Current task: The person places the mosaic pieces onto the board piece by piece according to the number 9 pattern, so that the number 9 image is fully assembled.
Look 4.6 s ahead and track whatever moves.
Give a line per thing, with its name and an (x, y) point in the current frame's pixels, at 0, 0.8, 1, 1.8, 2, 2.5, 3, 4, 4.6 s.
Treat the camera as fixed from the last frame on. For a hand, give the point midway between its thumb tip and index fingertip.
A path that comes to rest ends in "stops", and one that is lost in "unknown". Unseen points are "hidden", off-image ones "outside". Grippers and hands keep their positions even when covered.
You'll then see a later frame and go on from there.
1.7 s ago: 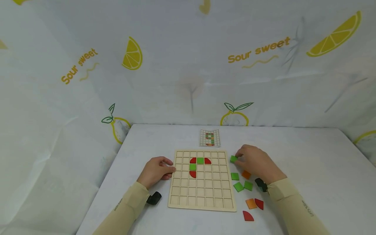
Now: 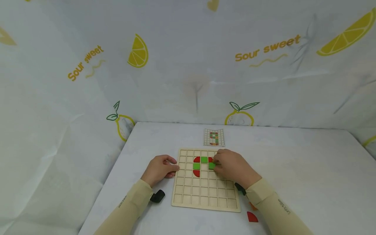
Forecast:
green square tile: (253, 187) (253, 187) (253, 187) (253, 187) (253, 187) (253, 187) (253, 186) (241, 178) (213, 170)
right hand: (220, 168) (219, 169) (219, 169) (230, 164) (240, 169) (259, 185) (261, 192) (248, 182) (221, 174)

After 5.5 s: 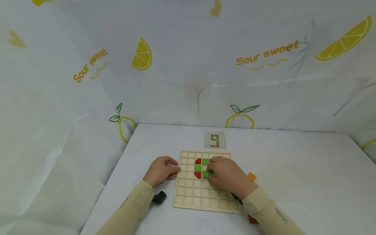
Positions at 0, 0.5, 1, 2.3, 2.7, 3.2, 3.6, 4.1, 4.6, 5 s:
orange square tile: (252, 177) (252, 177) (252, 177) (252, 176) (252, 177) (251, 176) (251, 176) (243, 170) (220, 170) (215, 175)
right hand: (215, 177) (214, 178) (214, 178) (259, 180) (259, 182) (258, 181) (258, 180) (248, 175) (227, 174) (221, 179)

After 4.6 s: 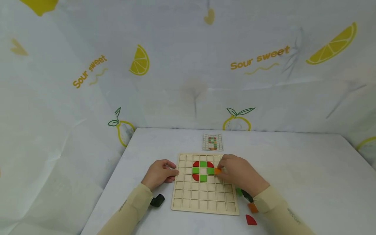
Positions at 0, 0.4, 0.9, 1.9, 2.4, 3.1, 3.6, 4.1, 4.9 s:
orange square tile: (217, 172) (212, 176) stops
right hand: (224, 176) (218, 180) (218, 181) (218, 181) (217, 181) (226, 180) (246, 185) stops

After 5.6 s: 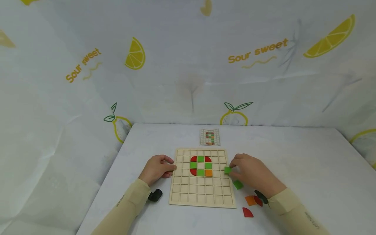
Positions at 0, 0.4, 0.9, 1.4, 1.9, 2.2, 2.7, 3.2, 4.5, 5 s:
green square tile: (228, 170) (218, 172) (210, 178) stops
green square tile: (238, 185) (238, 185) (238, 185) (238, 185) (238, 185) (238, 185) (238, 185) (238, 183) (231, 181) (215, 183)
right hand: (235, 174) (226, 176) (217, 181) (217, 182) (216, 183) (220, 181) (246, 186) (246, 187) (237, 185) (222, 187)

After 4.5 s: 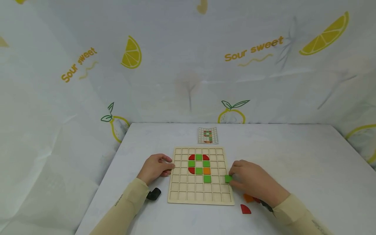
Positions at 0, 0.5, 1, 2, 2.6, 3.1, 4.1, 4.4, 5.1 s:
green square tile: (229, 179) (213, 181) (208, 184) stops
red quarter-circle tile: hidden hidden hidden hidden hidden hidden (255, 195) (257, 193) (252, 186)
right hand: (235, 183) (220, 185) (215, 188) (215, 189) (216, 189) (217, 187) (260, 199) (266, 198) (258, 191)

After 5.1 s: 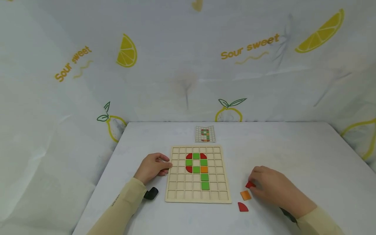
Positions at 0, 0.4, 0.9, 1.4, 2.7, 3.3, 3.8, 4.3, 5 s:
red quarter-circle tile: (250, 185) (231, 179) (208, 190) (206, 193) stops
orange square tile: (246, 195) (246, 195) hidden hidden hidden (245, 195) (244, 193) (237, 189) (206, 184)
right hand: (256, 190) (236, 184) (214, 191) (211, 194) (234, 193) (250, 198) (249, 197) (241, 192) (211, 188)

